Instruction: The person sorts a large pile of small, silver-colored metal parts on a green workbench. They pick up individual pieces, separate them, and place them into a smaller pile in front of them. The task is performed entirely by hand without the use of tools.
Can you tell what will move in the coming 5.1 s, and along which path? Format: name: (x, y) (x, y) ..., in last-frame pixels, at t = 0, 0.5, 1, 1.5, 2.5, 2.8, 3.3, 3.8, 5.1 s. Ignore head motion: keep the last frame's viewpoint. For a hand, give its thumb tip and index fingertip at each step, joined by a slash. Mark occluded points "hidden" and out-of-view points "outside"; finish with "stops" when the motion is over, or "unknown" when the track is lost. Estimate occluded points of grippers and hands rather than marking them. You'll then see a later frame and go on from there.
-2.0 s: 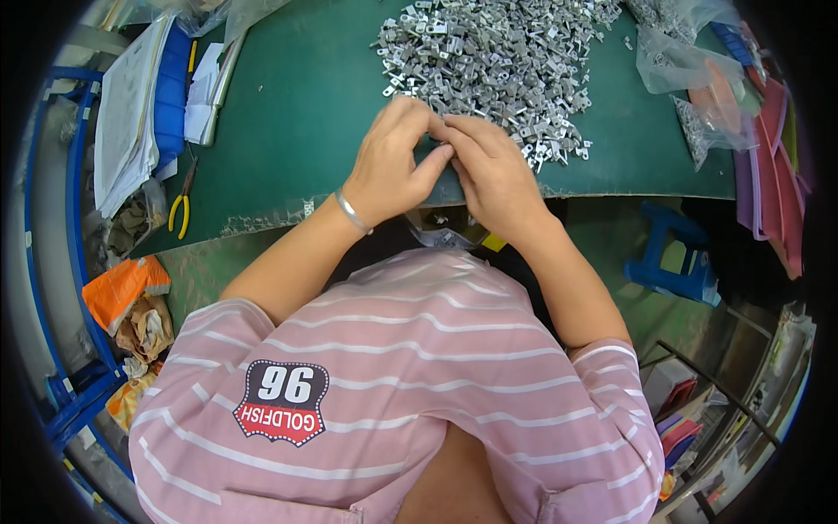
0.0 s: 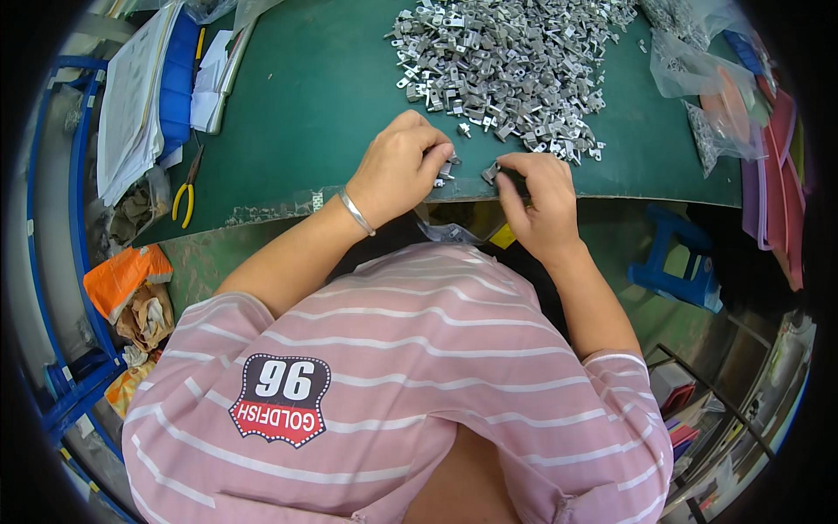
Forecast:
large pile of silver metal brackets: (508, 59) (508, 59) (508, 59) (508, 59) (520, 26) (521, 15) outside outside (497, 42)
silver metal bracket: hidden hidden (438, 135) (465, 207) hidden hidden hidden hidden hidden
left hand: (445, 149)/(445, 141) (453, 139)/(457, 128) (433, 136)/(434, 122) (455, 221)/(474, 183) (446, 125)/(442, 114) (462, 159)/(452, 134) (465, 151)/(466, 146) (443, 119)/(438, 117) (452, 175)/(449, 155)
right hand: (501, 180)/(502, 170) (507, 147)/(491, 132) (502, 173)/(485, 144) (490, 218)/(477, 197) (474, 105)/(477, 57) (569, 97)/(595, 77) (475, 158)/(515, 112) (452, 99)/(458, 51) (504, 157)/(502, 148)

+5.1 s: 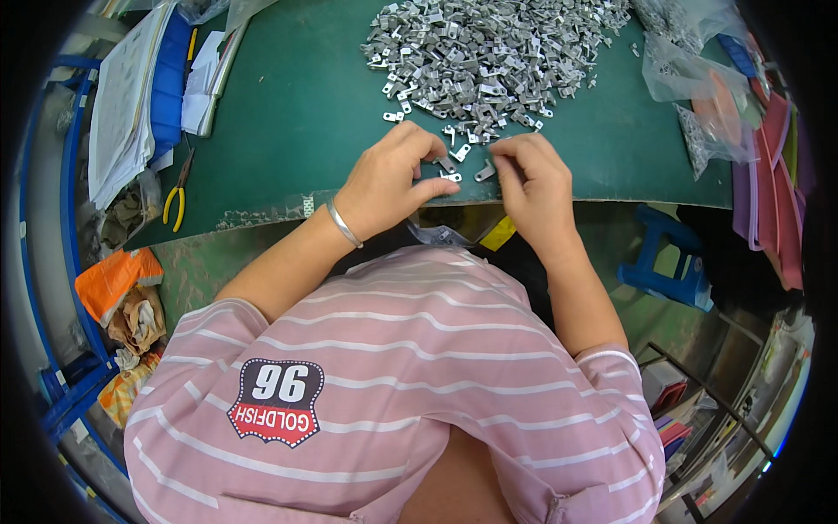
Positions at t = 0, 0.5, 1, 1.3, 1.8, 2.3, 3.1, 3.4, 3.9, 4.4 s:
silver metal bracket: hidden (498, 183) (466, 191) hidden hidden hidden hidden hidden hidden hidden
left hand: (443, 178)/(440, 158) (432, 175)/(440, 172) (438, 193)/(449, 169) (464, 216)/(472, 196) (445, 173)/(446, 167) (442, 179)/(439, 169) (433, 145)/(430, 143) (443, 157)/(444, 151) (466, 161)/(467, 154) (447, 152)/(455, 143)
right hand: (496, 160)/(493, 152) (505, 180)/(498, 169) (471, 204)/(470, 178) (486, 211)/(485, 199) (513, 167)/(514, 140) (504, 180)/(501, 170) (497, 187)/(493, 180) (479, 182)/(475, 174) (515, 151)/(513, 141) (495, 145)/(494, 137)

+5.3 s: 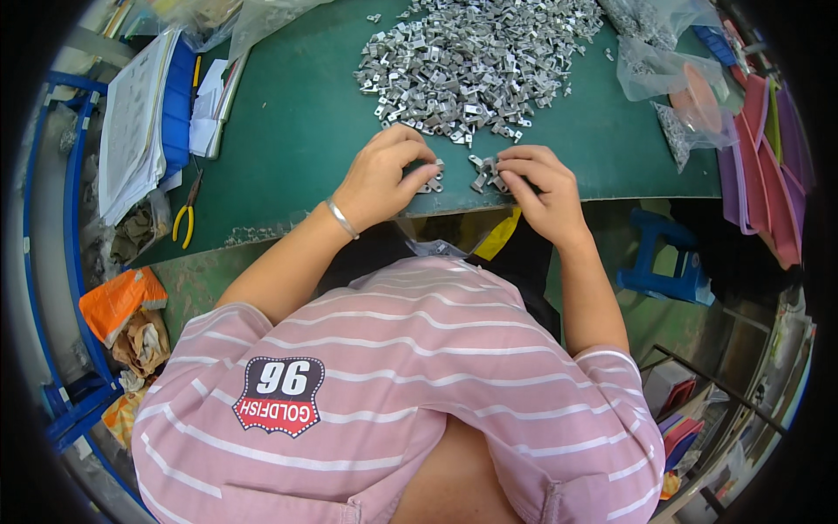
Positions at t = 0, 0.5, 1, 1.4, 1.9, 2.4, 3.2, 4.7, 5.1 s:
small bunch of silver metal brackets: (488, 174) (442, 182) hidden hidden hidden hidden hidden hidden hidden
handful of silver metal brackets: hidden hidden hidden hidden hidden (445, 180) (446, 152) (442, 160) (429, 151)
handful of silver metal brackets: hidden hidden hidden hidden hidden (519, 155) (535, 162) (529, 152) (535, 158)
left hand: (433, 174)/(431, 155) (440, 202)/(446, 158) (436, 195)/(432, 165) (424, 164)/(420, 132) (425, 183)/(426, 171) (422, 165)/(434, 166) (446, 144)/(447, 143) (476, 173)/(469, 152) (456, 159)/(458, 140)
right hand: (507, 172)/(505, 159) (447, 187)/(445, 161) (473, 220)/(467, 208) (449, 162)/(436, 134) (484, 177)/(487, 162) (522, 163)/(522, 147) (532, 151)/(525, 138) (506, 139)/(512, 134) (505, 154)/(516, 134)

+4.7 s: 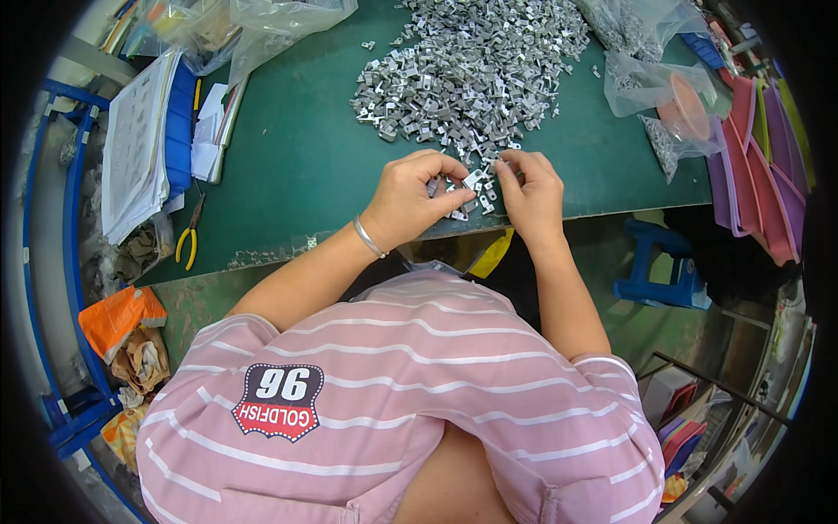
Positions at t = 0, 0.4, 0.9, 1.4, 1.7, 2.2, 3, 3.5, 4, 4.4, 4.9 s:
handful of silver metal brackets: (435, 186) (423, 177) (410, 170) (421, 177) (428, 183) hidden hidden hidden hidden hidden hidden
handful of silver metal brackets: (519, 174) (524, 180) (529, 198) (517, 217) (526, 216) (519, 198) (497, 207) hidden hidden hidden hidden
left hand: (467, 198)/(461, 177) (449, 185)/(450, 167) (436, 173)/(434, 168) (450, 190)/(445, 182) (445, 165)/(444, 167) (462, 190)/(464, 180) (478, 188)/(471, 182) (459, 188)/(455, 180) (452, 209)/(449, 201) (446, 263)/(448, 256) (446, 235)/(445, 216)
right hand: (496, 163)/(502, 157) (496, 177)/(506, 157) (502, 195)/(525, 156) (490, 208)/(494, 201) (517, 191)/(516, 188) (496, 195)/(497, 185) (485, 212)/(488, 197) (473, 252)/(475, 246) (484, 224)/(477, 210) (471, 236)/(461, 225) (484, 200)/(479, 189)

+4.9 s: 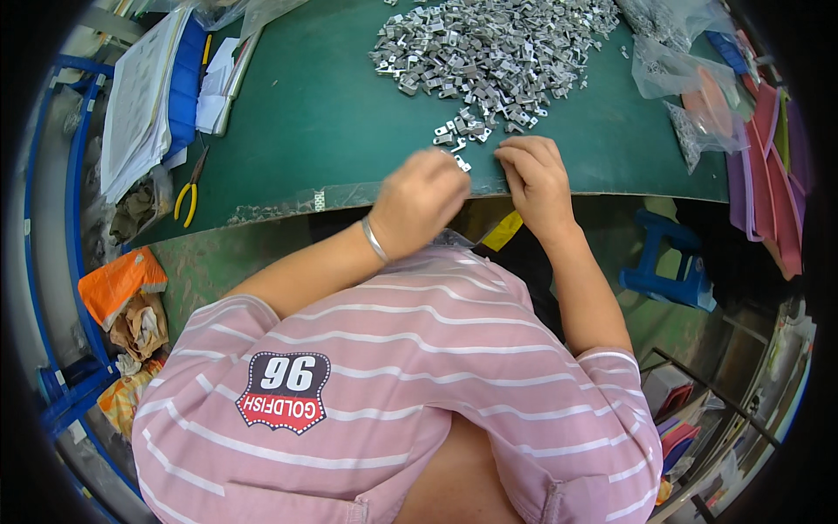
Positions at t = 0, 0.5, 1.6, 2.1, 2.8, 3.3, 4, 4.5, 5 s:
silver metal bracket: hidden hidden hidden hidden hidden hidden hidden (487, 171) (481, 217)
left hand: (463, 199)/(463, 178) (456, 224)/(460, 210) (448, 190)/(451, 171) (466, 210)/(473, 190) (470, 185)/(477, 165) (472, 215)/(481, 200) (407, 110)/(410, 84) (441, 169)/(446, 151) (452, 154)/(453, 153)
right hand: (505, 166)/(500, 153) (478, 219)/(472, 207) (513, 175)/(520, 159) (497, 212)/(499, 204) (505, 186)/(497, 166) (497, 216)/(489, 206) (454, 139)/(431, 124) (498, 179)/(500, 167) (492, 186)/(495, 179)

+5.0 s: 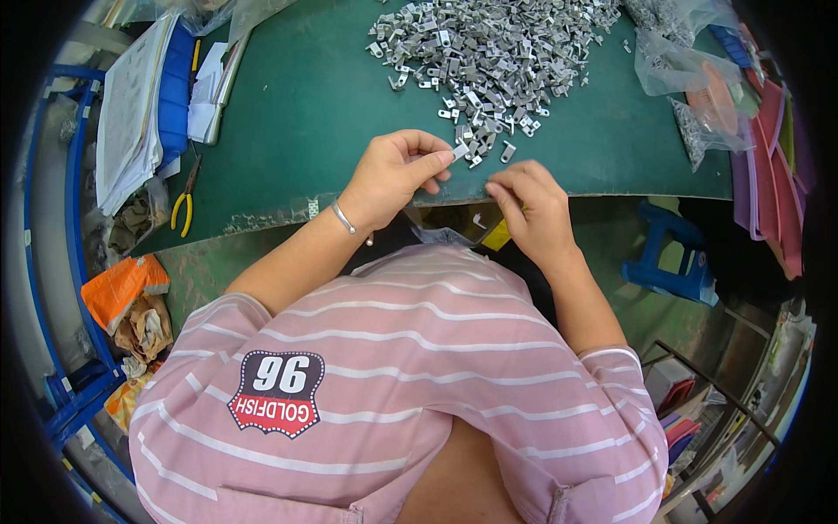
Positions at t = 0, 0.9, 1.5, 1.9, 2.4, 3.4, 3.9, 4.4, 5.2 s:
silver metal bracket: (458, 152) (452, 210) hidden hidden hidden hidden hidden hidden hidden
left hand: (449, 156)/(450, 154) (463, 225)/(460, 209) (466, 204)/(470, 192) (439, 156)/(437, 136) (457, 218)/(462, 210) (458, 222)/(462, 211) (454, 144)/(460, 122) (442, 161)/(443, 151) (440, 154)/(440, 140)
right hand: (490, 188)/(494, 182) (492, 216)/(489, 208) (484, 209)/(481, 190) (498, 134)/(490, 120) (493, 211)/(493, 204) (486, 214)/(482, 206) (483, 150)/(468, 124) (497, 180)/(498, 165) (484, 188)/(480, 182)

